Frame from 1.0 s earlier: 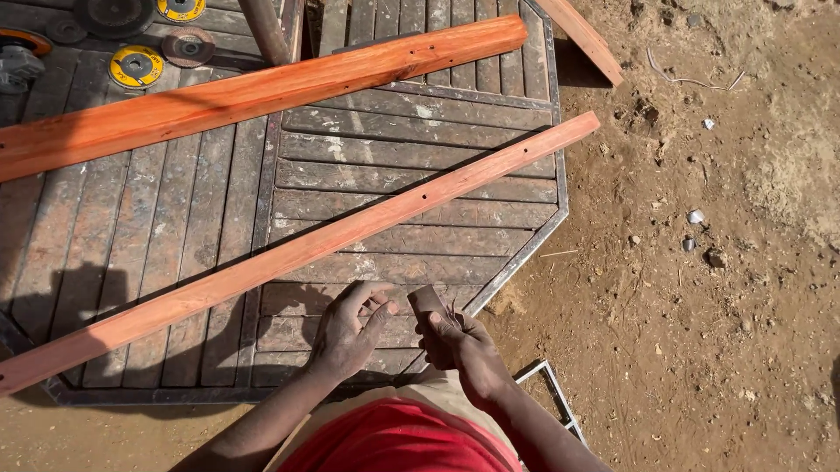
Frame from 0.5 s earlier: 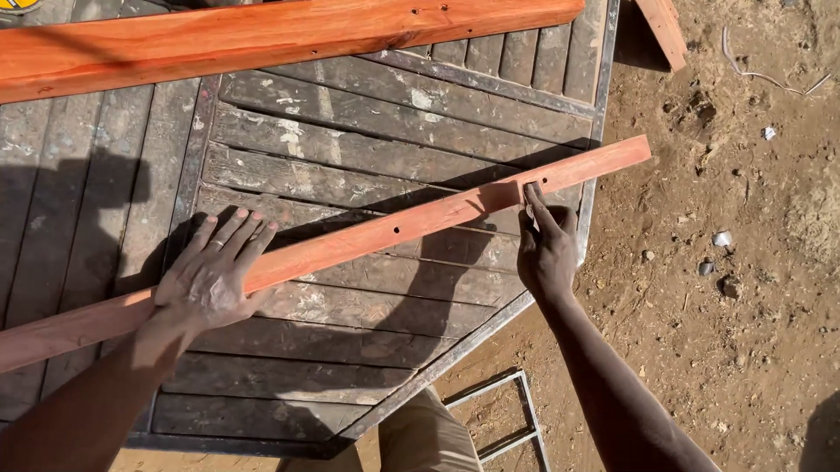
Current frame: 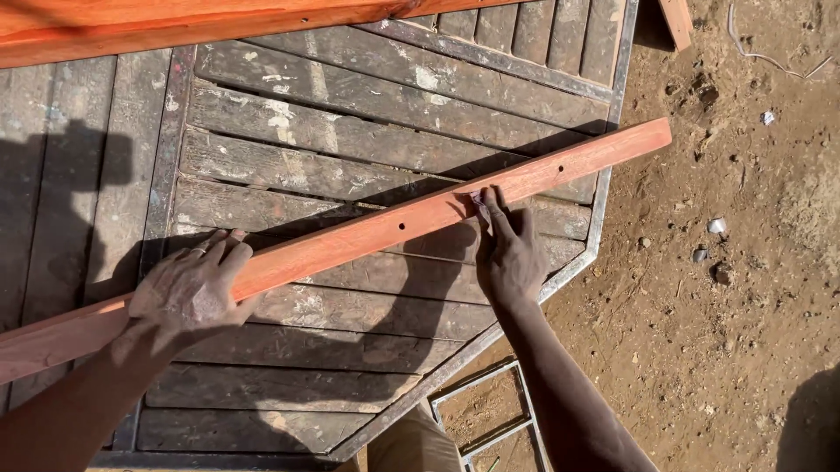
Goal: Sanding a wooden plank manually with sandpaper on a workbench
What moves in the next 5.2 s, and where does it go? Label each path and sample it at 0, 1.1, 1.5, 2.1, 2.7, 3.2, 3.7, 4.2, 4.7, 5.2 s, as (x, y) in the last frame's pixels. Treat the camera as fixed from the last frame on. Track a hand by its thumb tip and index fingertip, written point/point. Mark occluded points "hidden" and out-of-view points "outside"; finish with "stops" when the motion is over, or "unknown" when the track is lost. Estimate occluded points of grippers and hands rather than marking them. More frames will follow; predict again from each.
folded piece of sandpaper: (482, 210) (335, 262) (385, 227) (550, 166) (682, 141) (696, 168) (581, 187) (481, 213) (382, 261) (314, 282)
left hand: (266, 303)/(243, 253) (268, 288)/(243, 252) (264, 301)/(253, 251) (253, 305)/(250, 244) (243, 297)/(231, 267) unknown
right hand: (495, 225)/(490, 188) (333, 289)/(344, 242) (389, 247)/(385, 211) (554, 182)/(544, 153) (685, 153)/(685, 139) (669, 188)/(671, 176) (566, 218)/(581, 199) (467, 244)/(483, 201) (365, 295)/(383, 241) (312, 312)/(304, 262)

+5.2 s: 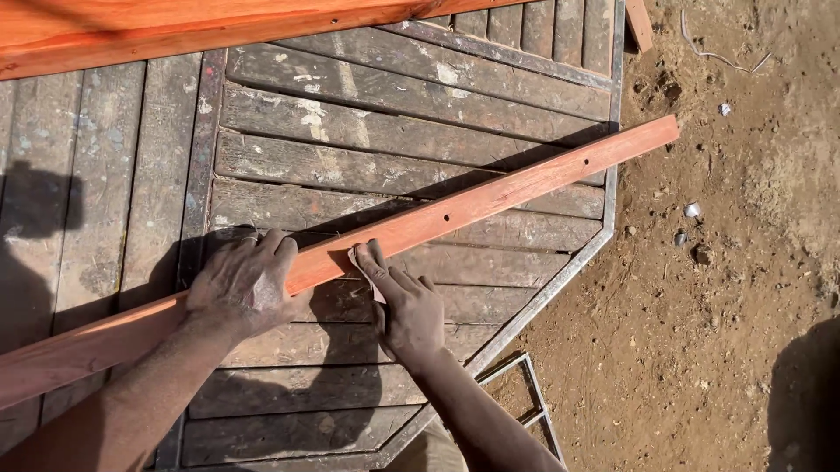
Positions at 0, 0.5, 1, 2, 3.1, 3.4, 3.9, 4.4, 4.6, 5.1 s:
narrow salmon-colored wooden plank: (291, 274) (295, 273) (299, 273) (294, 285) (315, 270) (310, 271) (312, 273) (308, 274) (314, 275) (303, 274)
folded piece of sandpaper: (366, 270) (472, 210) (521, 193) (400, 295) (270, 309) (359, 281) (341, 291) (321, 288) (83, 368) (17, 397)
left hand: (307, 296)/(282, 264) (301, 300)/(283, 265) (310, 300)/(288, 263) (370, 348)/(356, 326) (275, 338)/(269, 309) (357, 305)/(360, 279) (340, 305)/(341, 289) (311, 309)/(321, 281) (76, 406)/(74, 374) (28, 430)/(10, 399)
right hand: (367, 300)/(355, 251) (476, 225)/(472, 199) (521, 204)/(525, 188) (413, 282)/(399, 288) (413, 163)/(438, 175) (419, 157)/(442, 169) (415, 161)/(441, 174) (419, 151)/(453, 185) (415, 157)/(446, 188) (419, 150)/(456, 188)

